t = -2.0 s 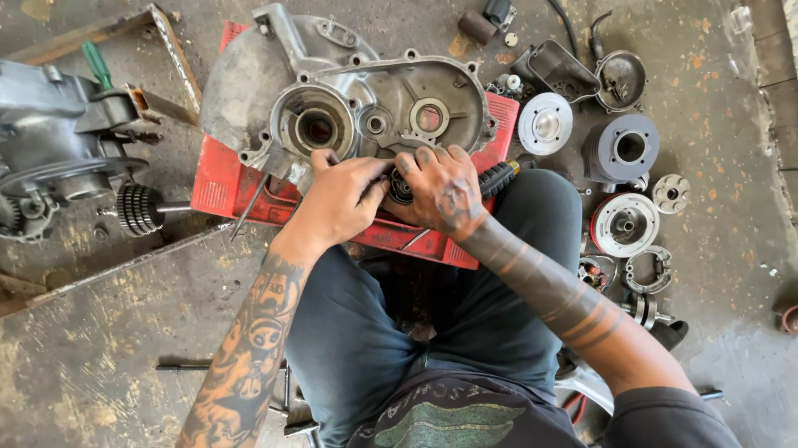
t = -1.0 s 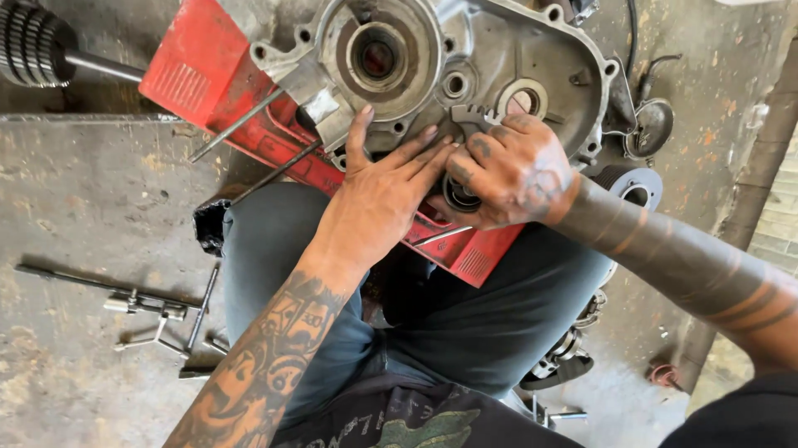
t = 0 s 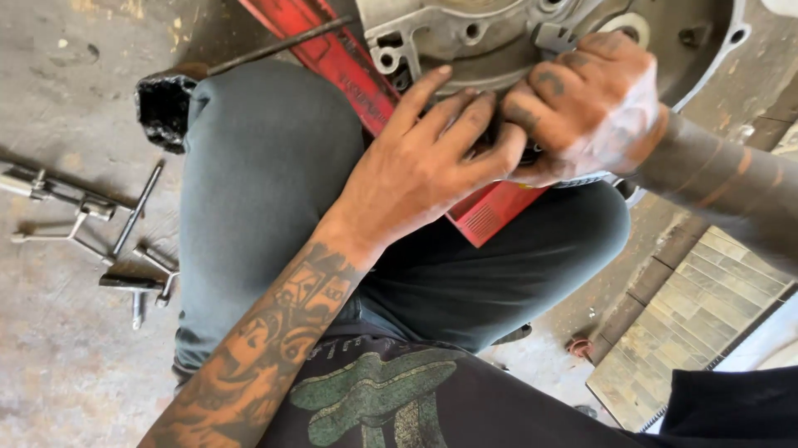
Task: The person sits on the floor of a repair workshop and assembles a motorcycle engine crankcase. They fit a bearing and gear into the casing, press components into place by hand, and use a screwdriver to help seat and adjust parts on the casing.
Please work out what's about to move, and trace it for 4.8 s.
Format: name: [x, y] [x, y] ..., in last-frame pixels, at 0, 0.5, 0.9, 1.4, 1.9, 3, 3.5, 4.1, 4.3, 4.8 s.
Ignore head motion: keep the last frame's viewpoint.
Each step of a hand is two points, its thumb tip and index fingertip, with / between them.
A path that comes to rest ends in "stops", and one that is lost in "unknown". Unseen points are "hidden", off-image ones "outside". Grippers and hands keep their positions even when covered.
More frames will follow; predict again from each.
grey aluminium crankcase half: [530, 19] outside outside [718, 22] [691, 29] [535, 78] [508, 88] hidden hidden hidden
toothed sector gear with coil spring: [534, 147] [545, 138] [605, 151] [617, 156] [603, 167] [572, 143] [557, 166] [556, 146] [569, 129] [563, 125]
left hand: [484, 142]/[507, 125] [502, 148]/[550, 108] [519, 152]/[607, 101] [511, 161]/[670, 125] [554, 161]/[622, 149] [553, 146]/[592, 121] [541, 162]/[564, 145] [536, 160]/[551, 141] [543, 143]/[550, 137] [550, 158]/[572, 140]
right hand: [478, 136]/[524, 102] [503, 129]/[557, 91] [532, 166]/[680, 114] [573, 152]/[658, 152] [578, 148]/[641, 133] [518, 130]/[559, 94] [501, 144]/[558, 112] [509, 147]/[546, 111] [503, 158]/[531, 128] [513, 113]/[528, 92]

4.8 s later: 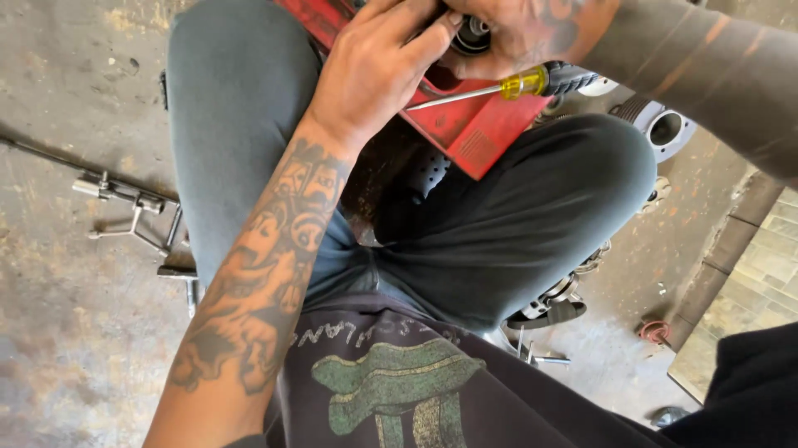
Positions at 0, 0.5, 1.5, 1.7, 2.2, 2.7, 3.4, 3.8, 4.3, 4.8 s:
yellow and black screwdriver: [514, 86] [514, 86] [524, 109] [538, 124] [722, 114] [570, 124] [714, 108] [710, 52] [742, 63] [796, 145]
toothed sector gear with coil spring: [473, 31] [479, 11] [506, 71] stops
left hand: [445, 45]/[455, 22] [452, 54]/[464, 3] [516, 111]/[514, 10] [486, 125]/[509, 23] [522, 145]/[497, 41] [510, 125]/[486, 49] [511, 127]/[487, 51] [497, 68]/[505, 38] [496, 52]/[500, 41] [496, 101]/[519, 46]
right hand: [448, 44]/[451, 17] [462, 59]/outside [542, 130]/[539, 90] [558, 144]/[560, 110] [711, 150]/outside [521, 147]/[610, 84] [639, 115]/[792, 50] [628, 54]/outside [623, 64]/outside [732, 127]/[760, 117]

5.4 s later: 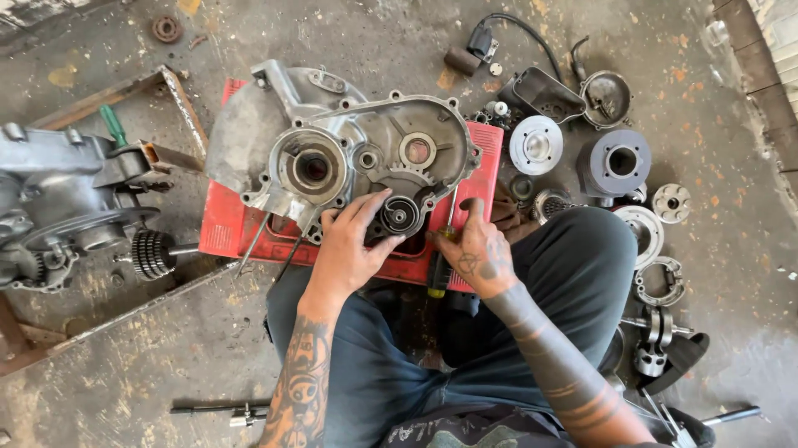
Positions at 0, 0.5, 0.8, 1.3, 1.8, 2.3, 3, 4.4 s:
grey aluminium crankcase half: [347, 158] [347, 158] [347, 158] [349, 165] [342, 162] [343, 161] [343, 168] [342, 179]
yellow and black screwdriver: [445, 243] [432, 272] stops
toothed sector gear with coil spring: [400, 212] [400, 212] [398, 213] [401, 215] [401, 215] [392, 212] [386, 216] [383, 227]
left hand: [403, 242]/[393, 189] [363, 233]/[390, 197] [380, 209]/[390, 192] [377, 205]/[376, 170] [379, 186]/[374, 167] [378, 185]/[374, 165] [366, 226]/[374, 209] [368, 222]/[364, 218]
right hand: [432, 234]/[465, 213] [401, 237]/[451, 178] [376, 241]/[410, 189] [398, 274]/[427, 214] [373, 250]/[413, 195] [362, 214]/[401, 195] [362, 223]/[386, 201] [379, 226]/[378, 206]

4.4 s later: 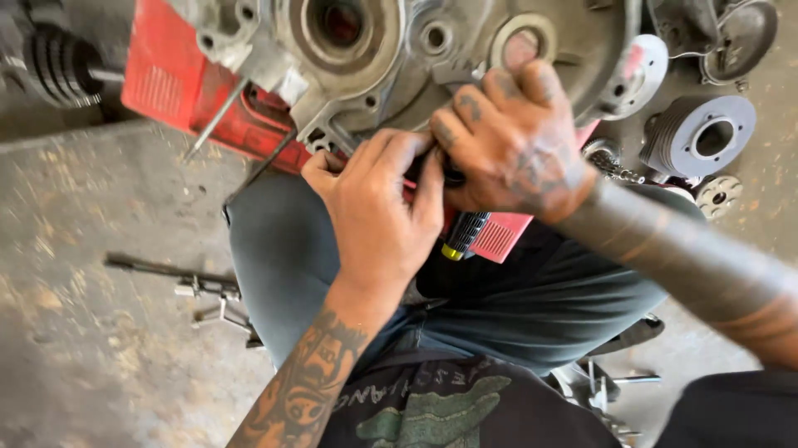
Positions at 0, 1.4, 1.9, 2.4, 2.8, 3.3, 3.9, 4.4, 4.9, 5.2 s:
grey aluminium crankcase half: [401, 44] [480, 71] [455, 65] [423, 88] [417, 111] [403, 110] [409, 118] [432, 50] [425, 71] [425, 53]
toothed sector gear with coil spring: [453, 164] [470, 172] [468, 180] [459, 180] [458, 175] [457, 177] [457, 152] [452, 160] [450, 151] [450, 151]
left hand: [437, 155]/[432, 146] [478, 164]/[475, 155] [465, 173]/[456, 166] [442, 174]/[441, 166] [431, 175]/[427, 171] [414, 185]/[416, 178] [423, 162]/[413, 150] [438, 183]/[430, 169] [320, 133]/[198, 74] [286, 93]/[203, 30]
right hand: [438, 151]/[454, 121] [453, 162]/[499, 140] [447, 168]/[479, 145] [428, 161]/[462, 149] [421, 159]/[459, 146] [425, 167]/[452, 145] [443, 156]/[411, 122] [452, 200]/[474, 137] [597, 67]/[638, 7] [608, 84]/[636, 18]

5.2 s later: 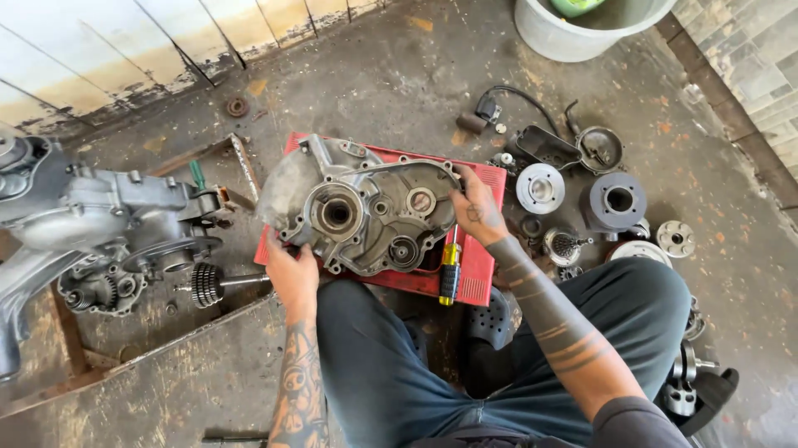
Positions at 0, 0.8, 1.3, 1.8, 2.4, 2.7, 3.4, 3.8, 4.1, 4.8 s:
left hand: [309, 245]/[271, 228] [298, 227]/[272, 207] [383, 277]/[364, 220] [403, 282]/[386, 237] [398, 273]/[384, 234] [396, 273]/[382, 233] [401, 277]/[389, 229] [406, 283]/[388, 250] [398, 292]/[366, 247] outside/[299, 413]
right hand: [450, 191]/[447, 165] [454, 200]/[457, 171] [476, 259]/[492, 227] [409, 280]/[411, 238] [389, 273]/[388, 228] [386, 272]/[389, 227] [395, 274]/[396, 232] [465, 303]/[471, 274] [525, 325]/[529, 297] outside/[657, 439]

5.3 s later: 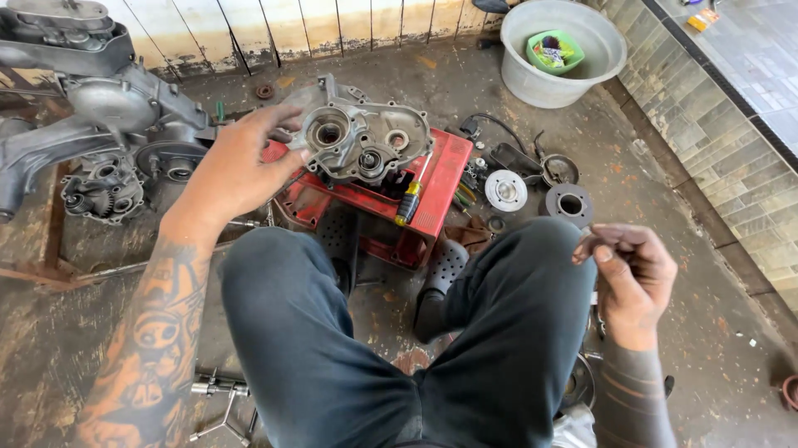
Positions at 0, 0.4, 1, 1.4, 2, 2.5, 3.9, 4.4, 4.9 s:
left hand: [300, 157]/[297, 110] [294, 169]/[292, 139] [351, 173]/[352, 130] [353, 172]/[351, 133] [360, 171]/[356, 132] [360, 174]/[360, 135] [367, 168]/[360, 140] [372, 177]/[363, 143] [365, 174]/[365, 136]
right hand: [598, 251]/[599, 230] [495, 159]/[489, 138] [402, 147]/[385, 122] [367, 171]/[361, 137] [400, 46]/[360, 79] [409, 48]/[363, 86] [359, 171]/[368, 143] [354, 176]/[382, 149] [362, 168]/[377, 144]

